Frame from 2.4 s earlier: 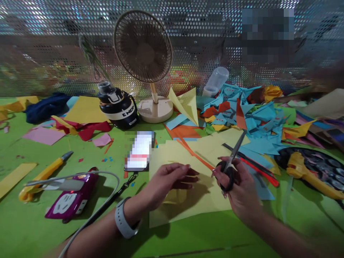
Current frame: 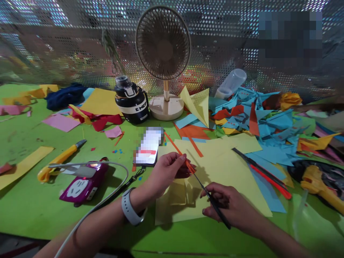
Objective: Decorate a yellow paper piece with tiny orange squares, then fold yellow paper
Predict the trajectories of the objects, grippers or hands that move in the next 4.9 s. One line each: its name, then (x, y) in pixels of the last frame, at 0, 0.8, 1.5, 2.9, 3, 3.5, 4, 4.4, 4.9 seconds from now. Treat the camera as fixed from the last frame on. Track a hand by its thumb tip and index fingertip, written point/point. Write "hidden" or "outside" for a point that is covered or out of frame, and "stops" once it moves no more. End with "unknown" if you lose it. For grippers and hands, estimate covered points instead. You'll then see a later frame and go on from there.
long orange paper strip: (180, 153) (180, 153) (180, 153) (183, 157) (183, 157) (183, 157) (184, 158) (185, 159) (186, 161)
left hand: (190, 155)/(187, 164) (191, 156)/(188, 164) (190, 156)/(187, 164) (185, 152)/(191, 160) (185, 152)/(191, 160) (188, 153)/(193, 162) (191, 156)/(195, 165) (191, 157)/(195, 166) (191, 157)/(197, 168)

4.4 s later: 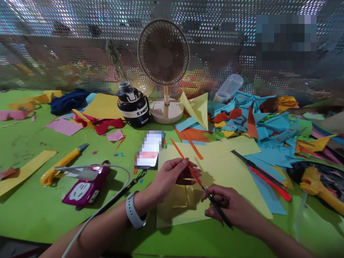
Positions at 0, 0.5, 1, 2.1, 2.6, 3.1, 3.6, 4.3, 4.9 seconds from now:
black-handled scissors: (210, 198) (210, 198) (210, 198) (211, 200) (211, 199) (211, 200) (211, 200) (214, 202) (258, 170)
long orange paper strip: (185, 161) (186, 163) (186, 164) (189, 167) (188, 167) (189, 168) (190, 169) (183, 157) (178, 153)
thin orange paper sliver: hidden hidden hidden hidden hidden hidden hidden (202, 187) (226, 177)
left hand: (191, 159)/(195, 168) (191, 159)/(196, 170) (186, 155)/(194, 162) (190, 158)/(196, 167) (189, 158)/(195, 167) (191, 158)/(197, 170) (191, 159)/(196, 171) (181, 151)/(189, 156) (179, 149)/(184, 152)
right hand: (203, 214)/(203, 204) (202, 214)/(202, 204) (203, 215)/(203, 206) (203, 214)/(203, 205) (203, 214)/(203, 205) (203, 214)/(202, 205) (203, 216)/(202, 207) (208, 224)/(205, 203) (246, 182)/(250, 166)

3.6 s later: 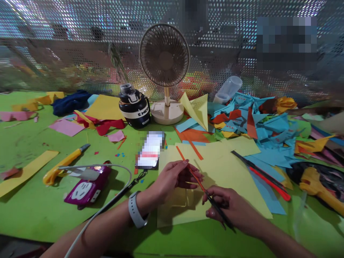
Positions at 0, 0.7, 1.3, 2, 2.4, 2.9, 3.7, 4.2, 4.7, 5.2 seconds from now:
black-handled scissors: (211, 200) (214, 201) (257, 170) (228, 173) (216, 153) (209, 139) (209, 142) (210, 145) stops
long orange paper strip: (190, 168) (183, 157) (179, 153) (179, 155) (177, 153) (173, 149) (172, 148) (184, 158) (197, 186) (204, 184)
thin orange paper sliver: hidden (202, 186) (225, 176) stops
left hand: (191, 159)/(196, 171) (181, 151)/(189, 156) (179, 149)/(185, 152) (179, 151)/(185, 153) (177, 148)/(183, 151) (175, 146)/(180, 148) (173, 145)/(178, 144) (184, 152)/(188, 166) (211, 199)/(215, 210) (204, 188)/(202, 195)
right hand: (203, 215)/(203, 206) (208, 223)/(205, 202) (245, 181)/(249, 165) (216, 179)/(221, 177) (201, 157)/(209, 157) (206, 143)/(209, 142) (195, 141)/(193, 140) (202, 168)/(209, 178) (209, 201)/(212, 204) (214, 153)/(217, 155)

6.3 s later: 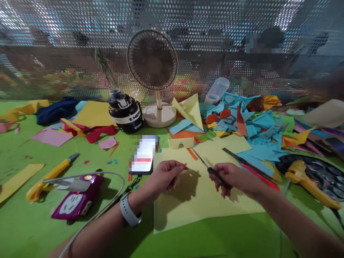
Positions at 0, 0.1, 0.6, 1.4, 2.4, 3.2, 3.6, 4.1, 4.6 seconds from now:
black-handled scissors: (210, 170) (208, 175) (205, 183) stops
right hand: (207, 174)/(214, 179) (205, 179)/(211, 185) (203, 197)/(211, 198) (199, 198)/(210, 199) (200, 199)/(210, 199) (200, 193)/(210, 198) stops

